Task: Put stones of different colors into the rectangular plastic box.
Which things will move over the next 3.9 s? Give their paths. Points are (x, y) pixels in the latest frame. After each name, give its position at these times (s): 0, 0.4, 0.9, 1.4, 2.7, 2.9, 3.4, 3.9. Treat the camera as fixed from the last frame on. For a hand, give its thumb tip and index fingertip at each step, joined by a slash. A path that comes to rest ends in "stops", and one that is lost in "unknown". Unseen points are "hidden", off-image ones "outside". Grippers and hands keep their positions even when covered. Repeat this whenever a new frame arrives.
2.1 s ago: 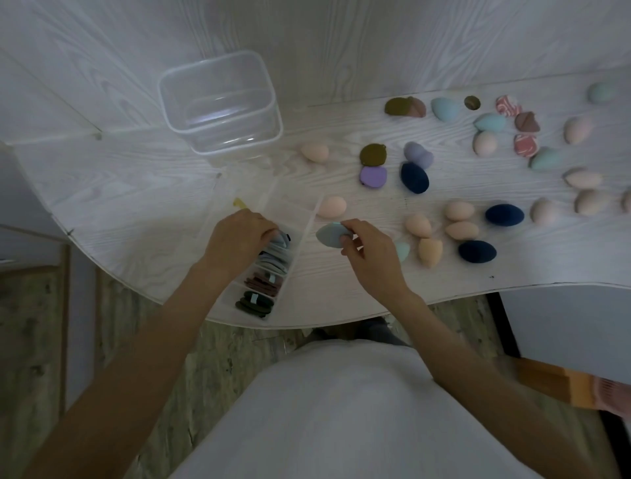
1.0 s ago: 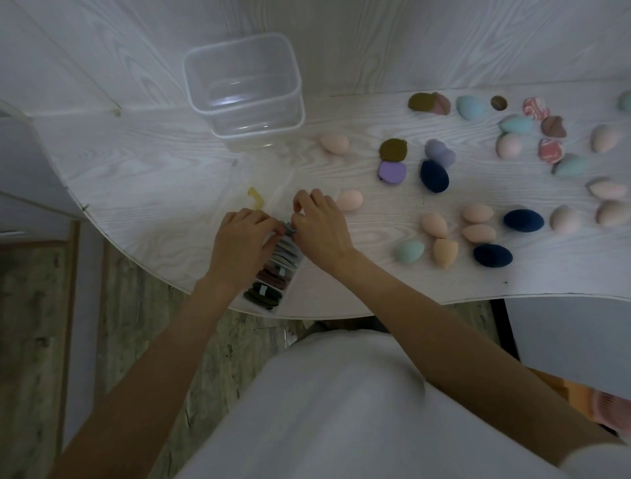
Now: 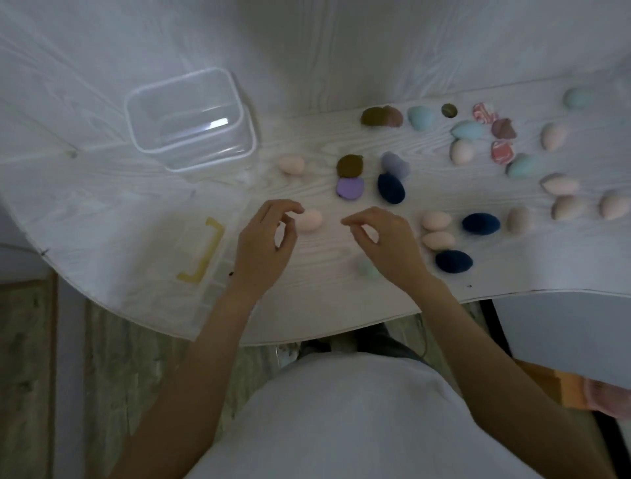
red and white patterned puff: (484, 113) (484, 113) (484, 113) (494, 104) (268, 250) (271, 250) hidden hidden
red and white patterned puff: (503, 152) (503, 152) (495, 153) (529, 134) (280, 218) (261, 228) (258, 242) (281, 231)
left hand: (290, 219)/(299, 211) (398, 196)/(392, 176) (477, 121)/(474, 108) (490, 106)/(494, 90) (251, 250)/(260, 246) (255, 251)/(258, 247) (253, 245)/(255, 245) (271, 231)/(270, 230)
right hand: (354, 225)/(345, 222) (469, 215)/(460, 209) (501, 147)/(509, 125) (533, 132)/(536, 130) (287, 218)/(294, 218) (272, 229)/(275, 225) (280, 256)/(280, 255) (298, 220)/(289, 213)

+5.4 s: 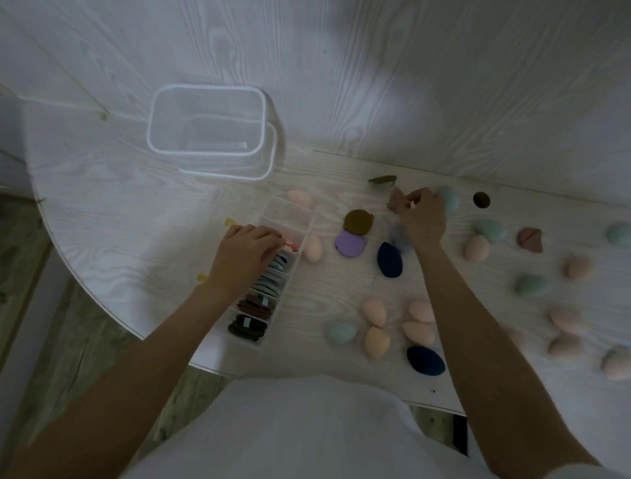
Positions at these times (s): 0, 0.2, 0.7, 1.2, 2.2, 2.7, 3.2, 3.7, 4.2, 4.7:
flat dusty pink puff: (397, 200) (354, 213) (284, 239) (286, 238) hidden hidden (292, 239) stops
flat olive green puff: (383, 180) (383, 187) (383, 210) (383, 210) (383, 210) (383, 210) (358, 205) (333, 200) (291, 224) (294, 225)
flat olive green puff: (358, 221) (358, 221) (358, 221) (358, 221) (355, 221) (286, 220) (294, 228) stops
left hand: (279, 245)/(278, 242) (279, 248)/(279, 245) (277, 250)/(281, 244) (277, 249)/(279, 248) (278, 249)/(279, 244) (276, 246)/(280, 238) (280, 227)/(280, 227) (281, 226)/(281, 225) stops
right hand: (401, 197)/(410, 201) (353, 206)/(364, 213) (292, 244)/(290, 240) (291, 236)/(294, 236) (363, 213)/(366, 203) (298, 222)/(297, 221) (374, 204)/(373, 193) (344, 197)/(342, 188) (300, 225)/(299, 228) (345, 239)/(347, 227)

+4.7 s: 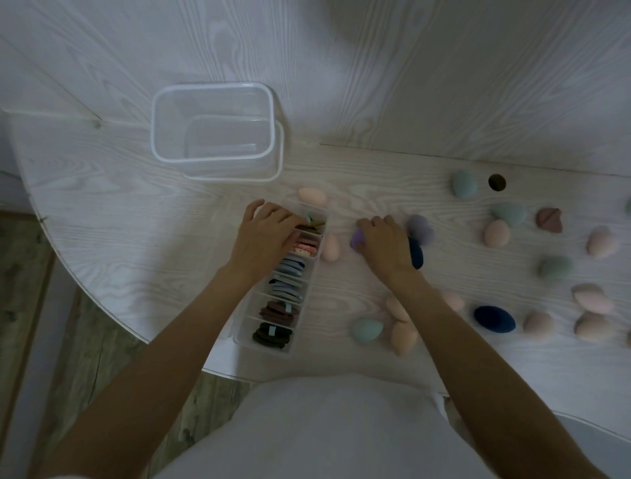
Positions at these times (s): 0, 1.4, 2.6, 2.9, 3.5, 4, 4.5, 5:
flat purple puff: (359, 240) (308, 214) (295, 214) stops
triangular brownish pink puff: (549, 219) (549, 219) (549, 219) (549, 219) (547, 221) (344, 228) (308, 229) (302, 243)
left hand: (294, 228)/(299, 223) (298, 216)/(295, 211) (457, 248)/(459, 238) (482, 258)/(476, 226) (485, 266)/(475, 260) (292, 252)/(283, 242) (294, 260)/(297, 247) (291, 258)/(294, 250)
right hand: (361, 234)/(362, 222) (324, 222)/(327, 225) (503, 284)/(495, 276) (579, 244)/(572, 233) (555, 222)/(548, 223) (356, 234)/(360, 232) (313, 234)/(318, 232) (320, 239)/(318, 246)

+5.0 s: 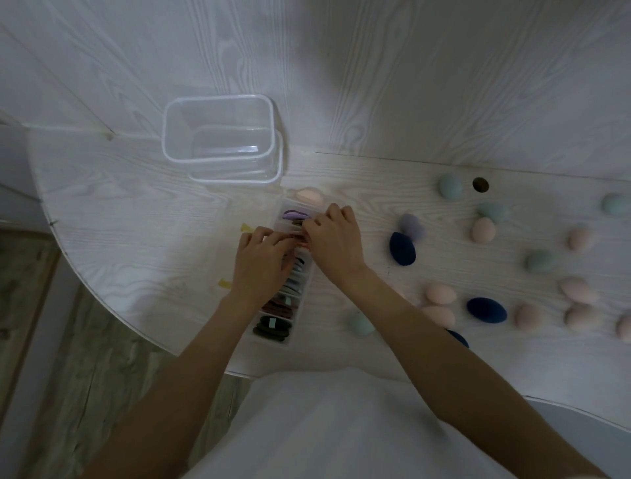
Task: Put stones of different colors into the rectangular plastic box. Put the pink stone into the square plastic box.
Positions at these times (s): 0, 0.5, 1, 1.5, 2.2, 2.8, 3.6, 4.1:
triangular brownish pink puff: (301, 239) (300, 231) (301, 229) (297, 231) (285, 234) (286, 236) hidden hidden
rectangular compartment box with yellow handle: (288, 274) (288, 274) (288, 274) (288, 274) (288, 274) (288, 274) (276, 272) (232, 270)
left hand: (291, 251)/(294, 245) (295, 237)/(287, 242) (294, 261)/(289, 254) (285, 244)/(280, 244) (275, 232)/(275, 228) (221, 275)/(199, 263) (299, 326)/(295, 280) (254, 317)/(232, 280)
right hand: (318, 234)/(316, 240) (310, 230)/(313, 232) (310, 230)/(311, 230) (307, 247)/(307, 244) (297, 235)/(293, 231) (288, 237)/(290, 210) (330, 249)/(328, 220) (304, 282)/(286, 249)

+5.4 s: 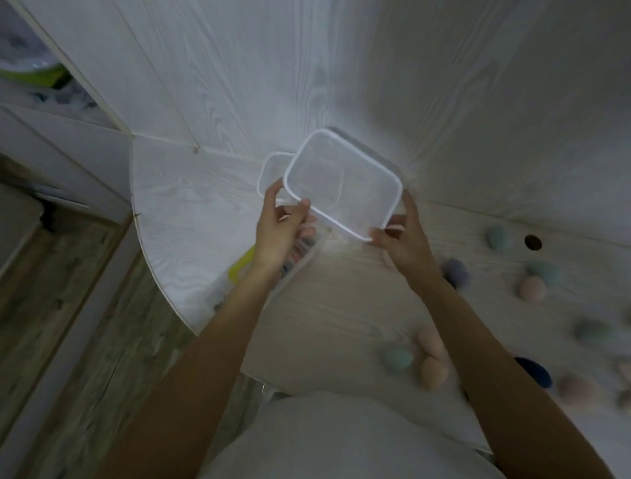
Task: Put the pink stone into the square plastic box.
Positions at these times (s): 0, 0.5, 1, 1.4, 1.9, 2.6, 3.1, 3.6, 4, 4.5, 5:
clear square box with white-rimmed lid: (342, 186) (363, 293) (342, 300) (339, 303) (343, 273) stops
pink egg-shaped sponge: (389, 259) (389, 259) (389, 259) (394, 255) (400, 250) (343, 304) (330, 324) (321, 315) (326, 311) (329, 314) (324, 309)
pink egg-shaped sponge: (358, 228) (358, 228) (358, 228) (358, 228) (358, 228) (358, 228) (358, 228) (358, 228) (408, 230) (345, 299) (346, 301)
left hand: (304, 201)/(288, 182) (350, 315)/(321, 290) (281, 309)/(303, 317) (311, 338)/(291, 307) (309, 314)/(293, 283) (314, 303)/(301, 275) (328, 341)/(325, 314) (315, 335)/(316, 312) (321, 331)/(320, 306) (333, 330)/(324, 309) (319, 308)/(321, 310)
right hand: (370, 230)/(401, 191) (389, 333)/(407, 278) (384, 342)/(380, 274) (370, 224)/(366, 255) (394, 255)/(393, 244) (338, 312)/(343, 295) (328, 324)/(333, 318) (367, 232)/(369, 221) (409, 238)/(407, 220) (351, 302)/(339, 296) (347, 303)/(341, 294)

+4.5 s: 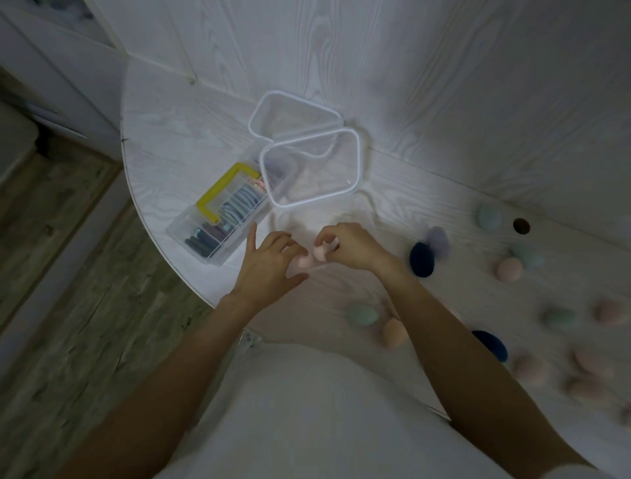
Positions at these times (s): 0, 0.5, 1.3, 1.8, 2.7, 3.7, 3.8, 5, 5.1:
pink egg-shaped sponge: hidden hidden hidden hidden (410, 303) (341, 236) (341, 241) (341, 253) (341, 254)
pink egg-shaped sponge: hidden hidden hidden hidden (438, 333) (400, 253) (399, 250) (354, 239) (355, 240)
left hand: (304, 277)/(299, 256) (294, 254)/(295, 256) (310, 266)/(307, 253) (308, 257)/(310, 244) (404, 309)/(412, 294) (344, 248)/(349, 232) (341, 248)/(348, 235) (340, 267)/(341, 244) (339, 266)/(340, 244)
right hand: (327, 253)/(316, 246) (323, 253)/(318, 245) (324, 242)/(320, 238) (326, 238)/(320, 234) (434, 330)/(462, 321) (398, 257)/(408, 243) (397, 253)/(406, 240) (365, 240)/(359, 235) (366, 236)/(361, 237)

